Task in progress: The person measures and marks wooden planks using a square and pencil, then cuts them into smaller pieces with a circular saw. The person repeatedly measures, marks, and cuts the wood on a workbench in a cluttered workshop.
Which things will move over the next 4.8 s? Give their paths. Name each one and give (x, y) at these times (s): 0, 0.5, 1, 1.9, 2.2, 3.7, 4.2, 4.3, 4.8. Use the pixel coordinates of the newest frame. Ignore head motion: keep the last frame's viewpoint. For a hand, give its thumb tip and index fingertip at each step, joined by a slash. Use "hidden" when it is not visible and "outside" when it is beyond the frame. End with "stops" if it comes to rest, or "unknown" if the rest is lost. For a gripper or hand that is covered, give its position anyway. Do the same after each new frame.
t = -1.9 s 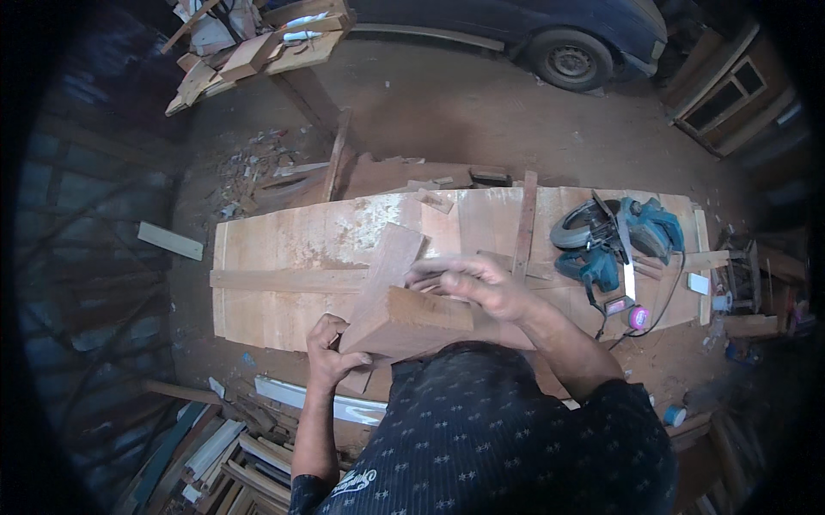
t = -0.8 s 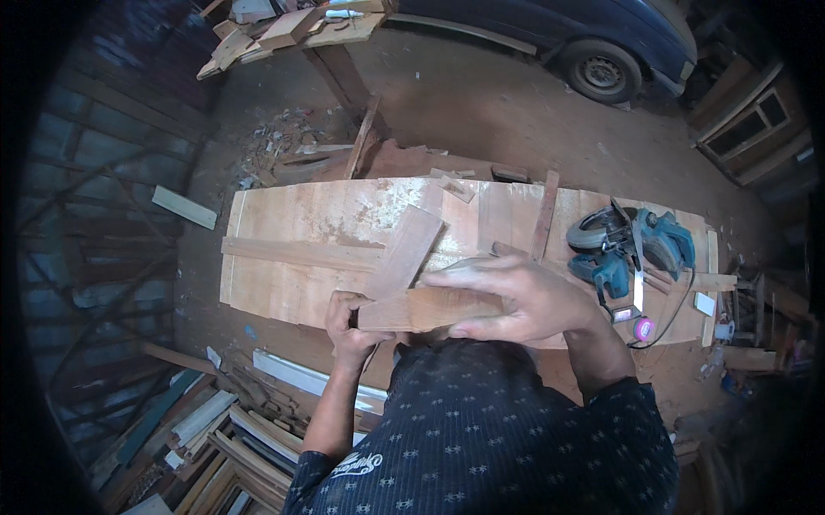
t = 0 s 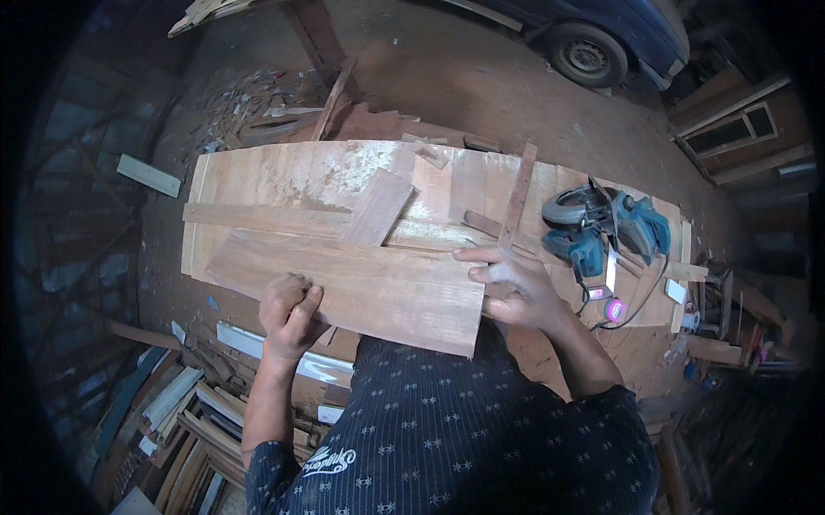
thick wooden plank: (355, 288) (405, 255) (382, 261) (345, 240) (310, 245) (349, 240) (356, 250) (351, 255) (350, 263)
metal try square with red label: (611, 267) (611, 267) (611, 267) (611, 267) (611, 267) (620, 218) (448, 201) (443, 201) (409, 206)
left hand: (332, 297)/(317, 292) (386, 258)/(382, 244) (380, 235)/(404, 243) (323, 194)/(354, 207) (278, 209)/(308, 210) (336, 210)/(328, 222) (365, 267)/(350, 219) (362, 270)/(350, 223) (355, 283)/(348, 239)
right hand: (470, 305)/(473, 275) (487, 199)/(476, 204) (450, 155)/(442, 151) (530, 304)/(525, 305) (599, 311)/(595, 321) (592, 292)/(599, 277) (455, 260)/(454, 256) (453, 260)/(452, 255) (430, 261)/(428, 256)

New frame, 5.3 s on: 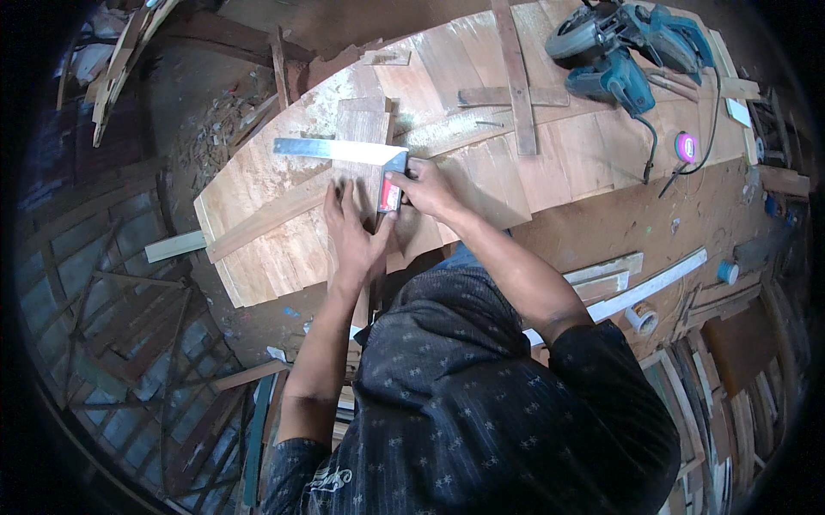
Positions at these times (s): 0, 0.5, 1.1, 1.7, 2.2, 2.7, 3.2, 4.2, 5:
metal try square with red label: (358, 152) (357, 149) (357, 148) (360, 151) (361, 147) (362, 144) (368, 142) (379, 135) (486, 74)
black pencil: hidden hidden hidden hidden (432, 137) (366, 110) (411, 121) (434, 141) (580, 120)
left hand: (392, 215)/(349, 181) (408, 201)/(379, 156) stops
right hand: (389, 176)/(389, 174) (672, 265)/(666, 212) (730, 419)/(724, 437) (613, 257)/(592, 273) (425, 154)/(420, 163) (350, 122)/(353, 116) (398, 137)/(401, 131) (418, 159)/(426, 164) (548, 125)/(543, 127)

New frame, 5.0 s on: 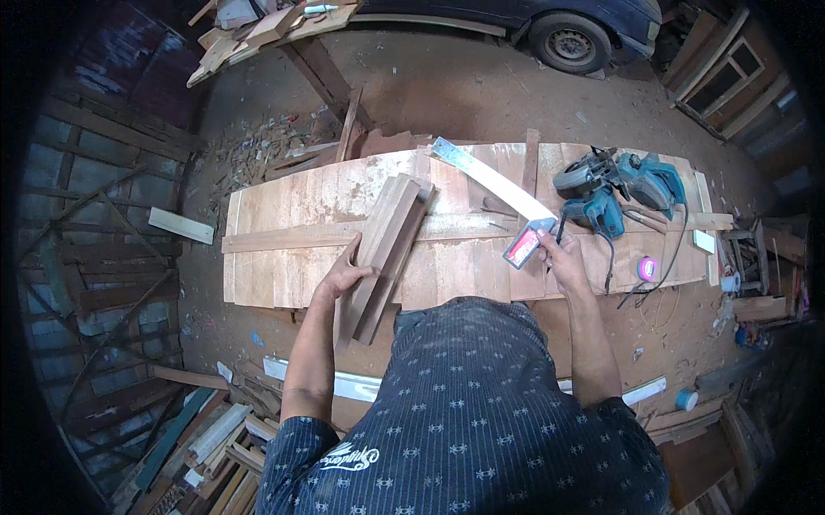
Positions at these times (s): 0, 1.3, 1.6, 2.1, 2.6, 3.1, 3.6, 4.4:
metal try square with red label: (505, 191) (478, 180) (454, 201) (414, 196) (417, 201) (408, 226) (415, 238) (409, 233)
black pencil: (561, 232) (538, 207) (491, 217) (488, 197) (452, 186) (440, 203) (448, 205) (452, 208)
left hand: (377, 275)/(358, 236) (377, 272)/(406, 274) (463, 254)/(462, 230) (379, 192)/(384, 193) (385, 207)/(385, 215) (376, 233)/(376, 235) (377, 243)/(379, 252) (379, 238)/(380, 251)
right hand: (539, 232)/(535, 233) (517, 213)/(516, 218) (473, 224)/(475, 229) (472, 193)/(472, 207) (439, 196)/(446, 200) (427, 214)/(433, 216) (433, 218)/(439, 216) (436, 219)/(444, 217)

